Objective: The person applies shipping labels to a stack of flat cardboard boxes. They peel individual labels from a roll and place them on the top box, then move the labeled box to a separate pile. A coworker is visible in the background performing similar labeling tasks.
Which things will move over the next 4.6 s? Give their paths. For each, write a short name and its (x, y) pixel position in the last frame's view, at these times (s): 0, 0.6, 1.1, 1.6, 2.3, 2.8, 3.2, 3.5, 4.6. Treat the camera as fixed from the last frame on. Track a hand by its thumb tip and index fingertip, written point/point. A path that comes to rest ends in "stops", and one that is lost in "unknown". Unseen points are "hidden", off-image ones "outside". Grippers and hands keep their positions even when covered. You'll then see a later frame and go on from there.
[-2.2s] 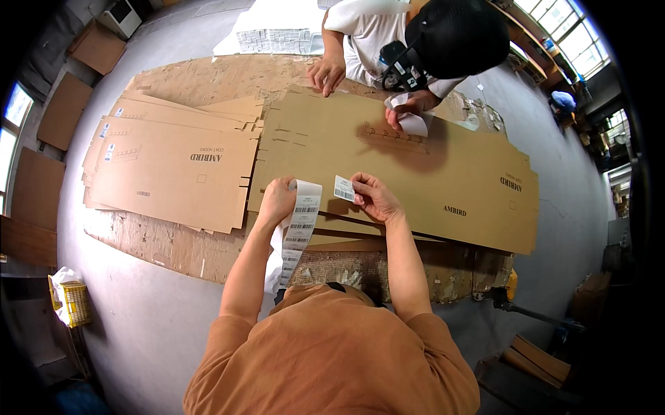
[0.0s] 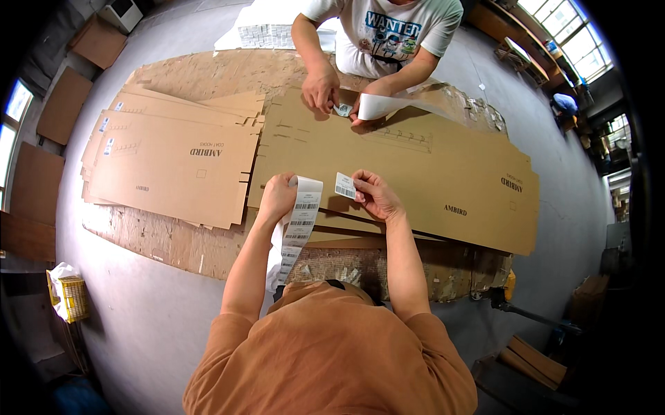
strip of barcode labels: (297, 223) (300, 224) (300, 226) (299, 226) (281, 260) (296, 286) (316, 263) (318, 254) (321, 232)
white barcode label: hidden (351, 141) (339, 122) (339, 124) (332, 157) (332, 157) (332, 157) (332, 157) hidden
white barcode label: (306, 202) (308, 202) (308, 203) (308, 203) (279, 244) (295, 268) (334, 237) (384, 205) (327, 118)
left hand: (302, 186)/(297, 184) (305, 186)/(300, 182) (306, 187)/(301, 183) (306, 186)/(300, 185) (264, 221)/(256, 203) (297, 252)/(292, 244) (298, 229)/(306, 222) (316, 220)/(325, 213) (323, 194)/(324, 194)

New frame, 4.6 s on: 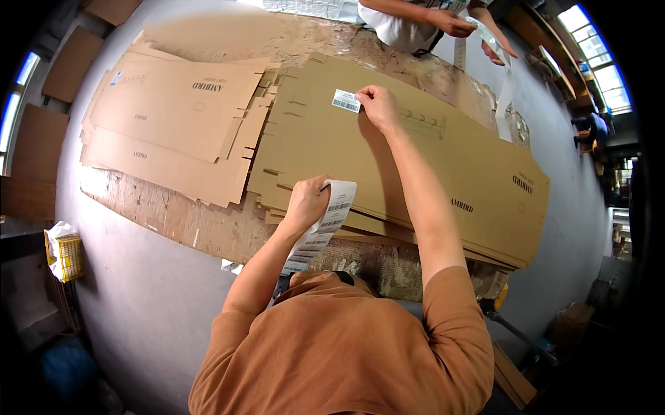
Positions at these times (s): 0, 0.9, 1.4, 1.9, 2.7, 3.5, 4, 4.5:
strip of barcode labels: (324, 226) (314, 230) (315, 227) (316, 227) (319, 221) (187, 279) (271, 253) (305, 212)
white barcode label: (346, 101) (340, 99) (340, 99) (340, 99) (284, 83) (150, 83) (115, 90) (115, 90)
white barcode label: hidden (325, 182) (329, 185) (330, 184) (311, 167) (177, 262) (288, 217) (372, 139)
flat AMBIRD cardboard box: (405, 156) (405, 156) (410, 148) (407, 142) (397, 131) (173, 109) stops
left hand: (331, 185)/(333, 184) (317, 177)/(319, 175) (323, 175)/(318, 169) (327, 175)/(320, 169) (300, 165)/(312, 164) (164, 263)/(164, 256) (290, 207)/(288, 199) (322, 165)/(313, 163)
right hand: (357, 95)/(358, 98) (498, 219)/(505, 218) (525, 235)/(529, 241) (547, 232)/(546, 234) (556, 253)/(554, 246) (226, 155)/(233, 145) (309, 219)/(307, 205) (388, 141)/(385, 143)

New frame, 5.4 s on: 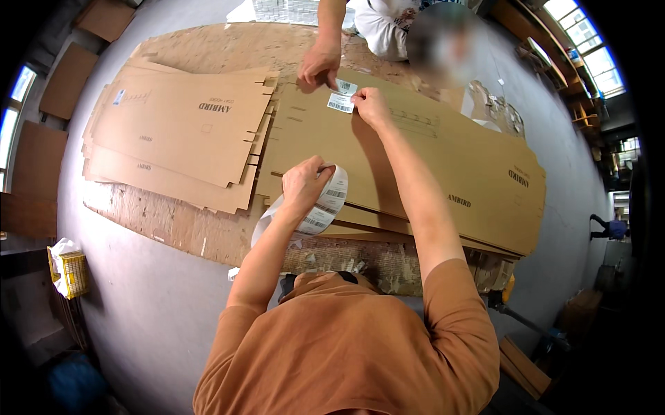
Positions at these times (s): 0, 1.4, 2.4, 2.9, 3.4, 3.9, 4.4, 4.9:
strip of barcode labels: (321, 213) (306, 201) (253, 223) (193, 285) (269, 268) (311, 255) (306, 227) (308, 223)
white barcode label: (341, 104) (329, 98) (214, 74) (121, 91) (112, 88) stops
white barcode label: hidden (292, 160) (246, 150) (189, 250) (276, 211) (324, 200) (349, 153) (340, 106)
flat AMBIRD cardboard box: (410, 156) (422, 158) (358, 131) (172, 109) (158, 123) stops
left hand: (332, 169)/(322, 170) (300, 158)/(295, 158) (222, 174)/(232, 167) (168, 283)/(166, 272) (254, 225)/(261, 215) (328, 213)/(328, 207) (311, 174)/(305, 172) (313, 174)/(307, 174)
right hand: (351, 98)/(352, 101) (526, 229)/(527, 236) (523, 239)/(524, 227) (249, 133)/(250, 134) (281, 255)/(279, 210) (342, 223)/(340, 207) (367, 154)/(364, 155) (350, 104)/(351, 106)

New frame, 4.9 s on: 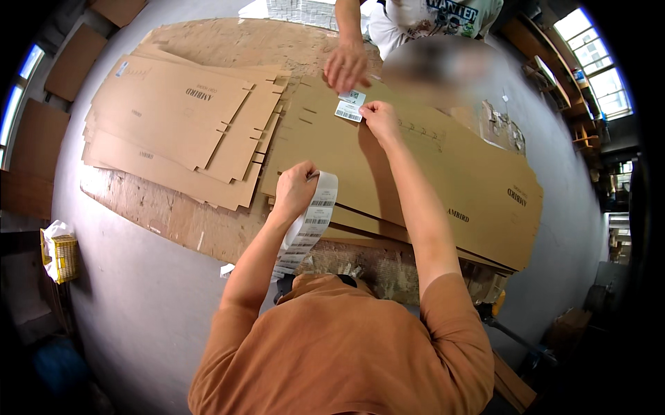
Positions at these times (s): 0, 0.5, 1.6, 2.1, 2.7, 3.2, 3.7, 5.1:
strip of barcode labels: (311, 225) (312, 224) (306, 228) (335, 232) (263, 263) (250, 263) (312, 241) (317, 224)
white barcode label: (349, 111) (345, 110) (350, 112) (352, 105) (123, 92) (122, 85) stops
white barcode label: (324, 197) (325, 199) (308, 183) (340, 191) (264, 236) (256, 228) (338, 195) (347, 108)
flat AMBIRD cardboard box: (410, 166) (410, 166) (413, 161) (438, 172) (200, 118) (182, 119) stops
left hand: (319, 176)/(313, 176) (321, 178)/(314, 177) (306, 172)/(304, 168) (345, 187)/(352, 190) (253, 237)/(252, 234) (248, 233)/(247, 228) (332, 196)/(324, 191) (326, 181)/(320, 181)
right hand: (359, 110)/(360, 112) (356, 109)/(361, 109) (541, 245)/(542, 251) (549, 278)/(548, 269) (294, 156)/(291, 151) (263, 208)/(254, 193) (363, 207)/(365, 204) (380, 107)/(389, 108)

